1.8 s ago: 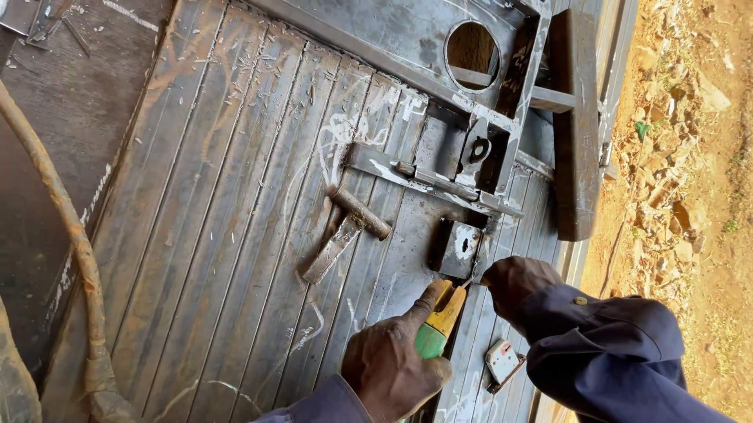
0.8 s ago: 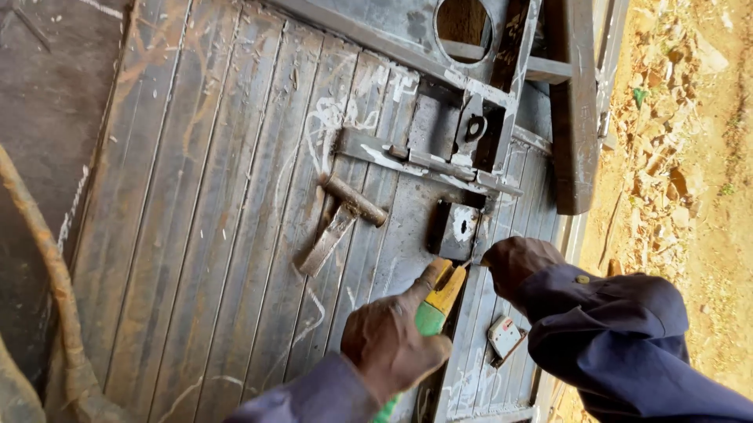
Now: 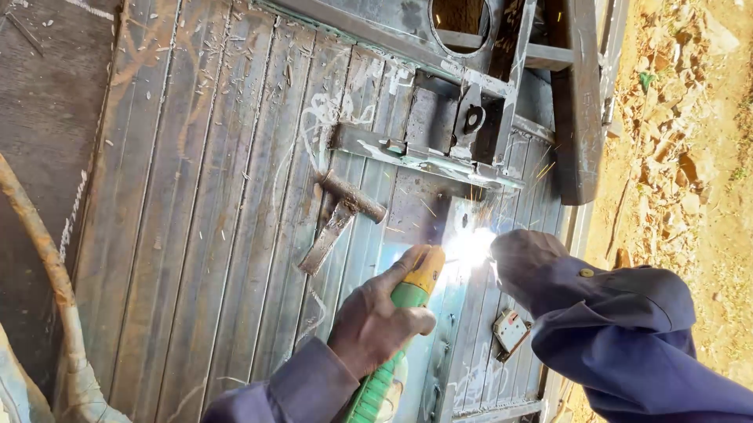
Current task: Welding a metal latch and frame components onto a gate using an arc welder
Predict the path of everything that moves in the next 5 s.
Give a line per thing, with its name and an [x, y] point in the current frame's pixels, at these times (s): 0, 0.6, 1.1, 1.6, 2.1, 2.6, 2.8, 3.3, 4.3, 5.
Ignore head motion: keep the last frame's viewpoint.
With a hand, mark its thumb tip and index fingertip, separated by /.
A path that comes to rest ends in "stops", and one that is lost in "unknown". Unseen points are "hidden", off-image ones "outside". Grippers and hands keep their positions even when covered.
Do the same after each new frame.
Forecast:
green and yellow electrode holder: [412, 294] [413, 301] [415, 296] [414, 303] [417, 302] [415, 298] [419, 301] [422, 300] stops
thin metal filler rod: [479, 255] [481, 257] [482, 258] [484, 259] [485, 258] [486, 258] [485, 258] [485, 258] [495, 256] [487, 260]
left hand: [430, 316]/[413, 246] [430, 329]/[425, 249] [434, 326]/[430, 248] [427, 327]/[424, 252] [433, 327]/[429, 252] [436, 318]/[421, 244] [432, 328]/[429, 245] [434, 328]/[429, 248] stops
right hand: [504, 263]/[508, 271] [510, 258]/[483, 258] [514, 265]/[515, 275] [500, 261]/[511, 266] [515, 268]/[514, 264] [495, 257]/[515, 262] [495, 258]/[514, 265] [498, 259]/[514, 266] [510, 264]/[518, 270] [500, 261]/[521, 270]

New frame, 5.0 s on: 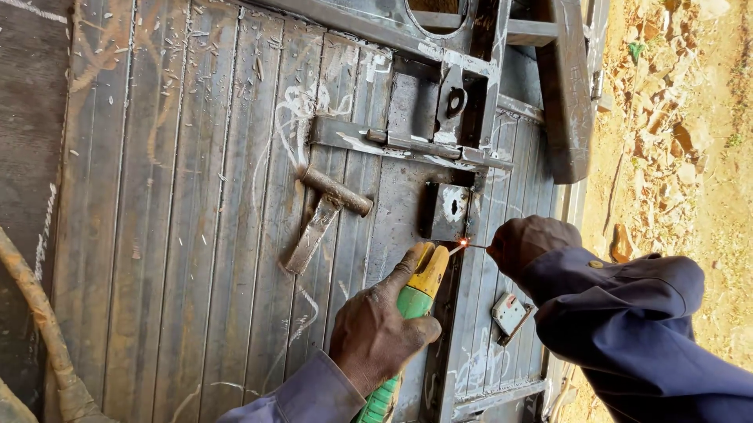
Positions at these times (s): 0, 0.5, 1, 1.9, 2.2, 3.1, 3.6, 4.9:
green and yellow electrode holder: [414, 298] [417, 298] [421, 218] outside [459, 178] [737, 200] [646, 195] [453, 303]
thin metal filler rod: [480, 247] [483, 280] [486, 312] outside hidden [368, 342] [376, 347] [408, 265]
left hand: [429, 325]/[422, 239] [429, 324]/[427, 240] [456, 249]/[446, 128] outside [531, 211]/[564, 113] [676, 216]/outside [669, 217]/[622, 186] [431, 300]/[476, 313]
right hand: [493, 247]/[515, 255] [498, 251]/[514, 252] [487, 301]/[470, 300] outside unknown

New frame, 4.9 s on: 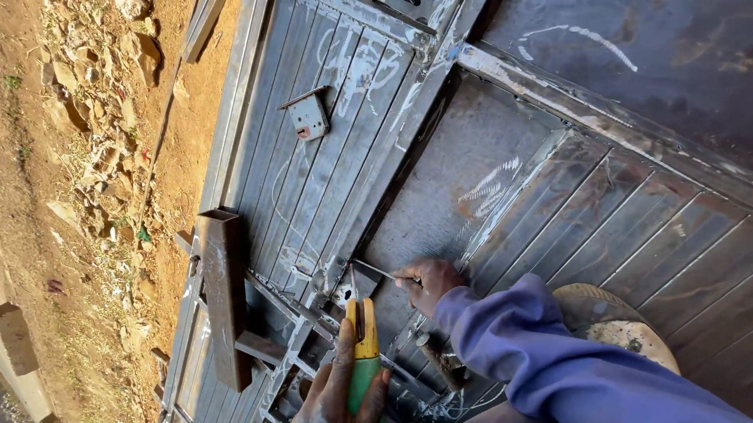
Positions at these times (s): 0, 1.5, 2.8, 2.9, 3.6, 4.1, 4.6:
green and yellow electrode holder: [365, 364] [360, 351] [364, 343] [365, 343] [362, 347] stops
left hand: [382, 375]/[344, 322] [380, 363]/[344, 314] [383, 353]/[351, 305] [384, 354]/[351, 305] [382, 356]/[348, 304] [381, 356]/[347, 304] [380, 362]/[343, 310]

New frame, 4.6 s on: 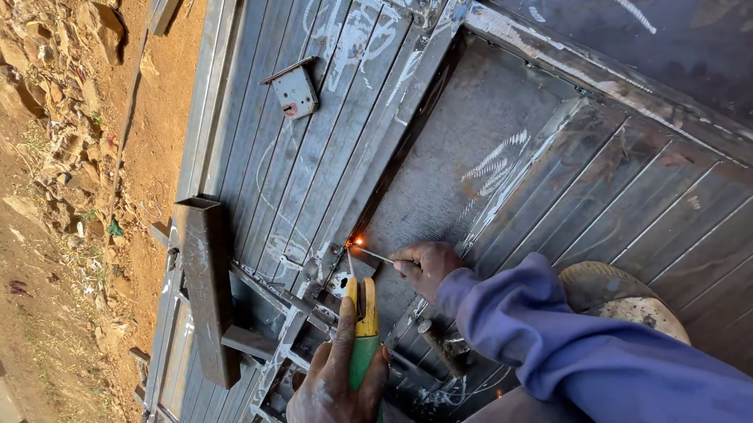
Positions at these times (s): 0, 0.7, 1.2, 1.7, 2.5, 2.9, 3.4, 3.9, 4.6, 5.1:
green and yellow electrode holder: [364, 344] [364, 344] [362, 344] [363, 341] [356, 330] [355, 340] stops
thin metal filler rod: [382, 257] [375, 268] [375, 318] [387, 351] [376, 328] [375, 333] [374, 340] [376, 344] [375, 328] [400, 304]
left hand: [384, 356]/[343, 302] [385, 354]/[345, 300] [381, 355]/[340, 302] [383, 353]/[343, 300] [373, 340]/[332, 285] [375, 351]/[330, 298] stops
right hand: [398, 264]/[390, 257] [384, 274]/[379, 275] [366, 289]/[360, 289] [371, 298]/[354, 295] [357, 290]/[351, 289] [360, 293]/[353, 290] [357, 290]/[350, 289] [359, 291]/[352, 290] [359, 289]/[352, 288] [389, 287]/[382, 291]

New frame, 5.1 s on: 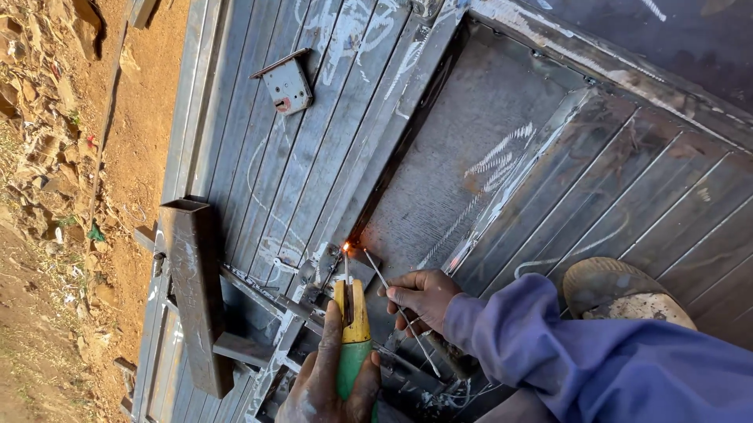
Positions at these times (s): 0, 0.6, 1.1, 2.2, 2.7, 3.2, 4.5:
thin metal filler rod: [400, 309] [388, 267] [396, 265] [384, 263] stops
right hand: [388, 291]/[381, 296] [410, 281]/[397, 284] [422, 275]/[412, 270] [402, 272]/[397, 272] [394, 273]/[391, 272] [397, 275]/[393, 283] [395, 272]/[398, 285]

